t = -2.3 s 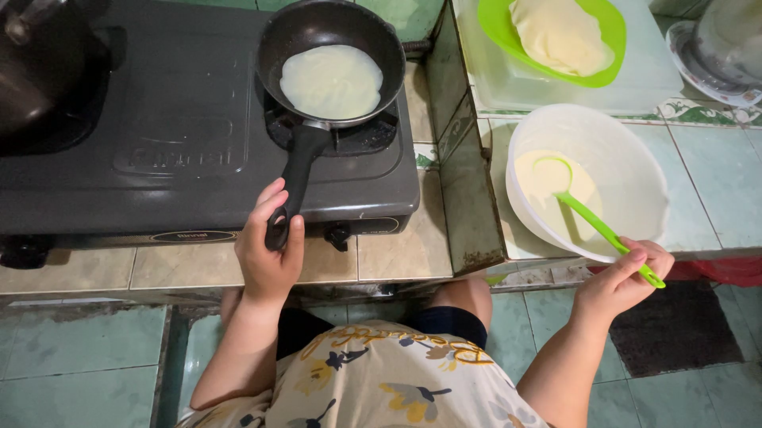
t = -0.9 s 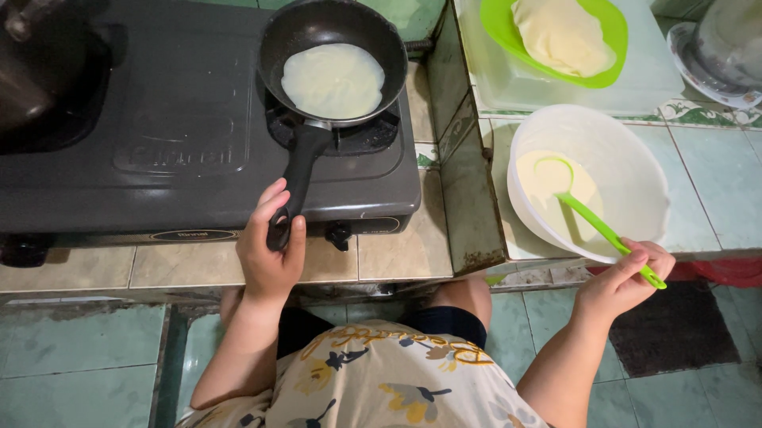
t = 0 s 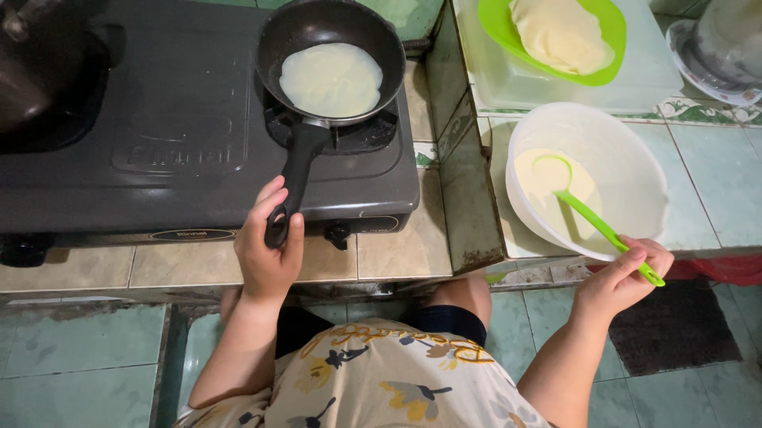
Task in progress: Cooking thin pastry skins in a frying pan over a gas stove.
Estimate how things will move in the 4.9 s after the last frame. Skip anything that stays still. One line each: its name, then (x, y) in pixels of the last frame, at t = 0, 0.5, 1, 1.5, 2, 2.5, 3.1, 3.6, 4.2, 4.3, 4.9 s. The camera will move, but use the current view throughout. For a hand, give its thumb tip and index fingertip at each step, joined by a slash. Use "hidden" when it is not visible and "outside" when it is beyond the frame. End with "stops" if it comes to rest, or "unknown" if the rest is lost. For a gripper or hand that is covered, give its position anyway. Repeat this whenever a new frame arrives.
left hand: (298, 213)/(280, 193) (296, 228)/(279, 206) (295, 238)/(278, 217) (294, 241)/(278, 222) (296, 243)/(291, 229) (297, 242)/(292, 230) (299, 235)/(290, 226) (299, 220)/(290, 214) (302, 197)/(280, 193) (301, 198)/(279, 193) (258, 185)/(233, 177)

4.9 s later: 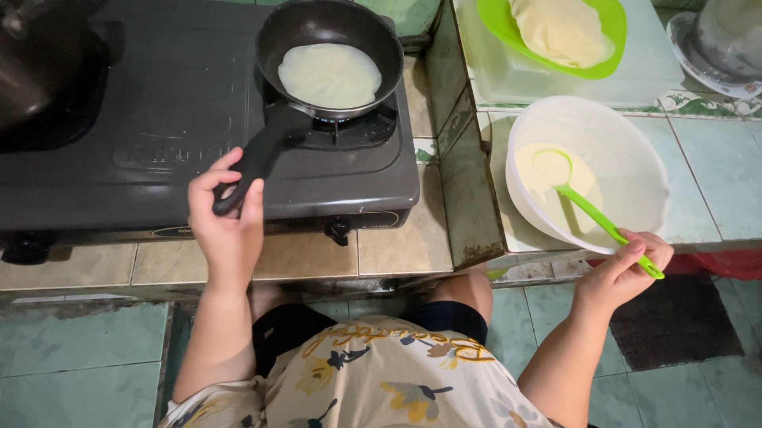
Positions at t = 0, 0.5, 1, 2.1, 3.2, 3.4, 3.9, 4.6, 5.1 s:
left hand: (258, 184)/(233, 176) (194, 168)/(214, 149) (237, 162)/(277, 160) (210, 138)/(257, 146) (211, 131)/(254, 142) stops

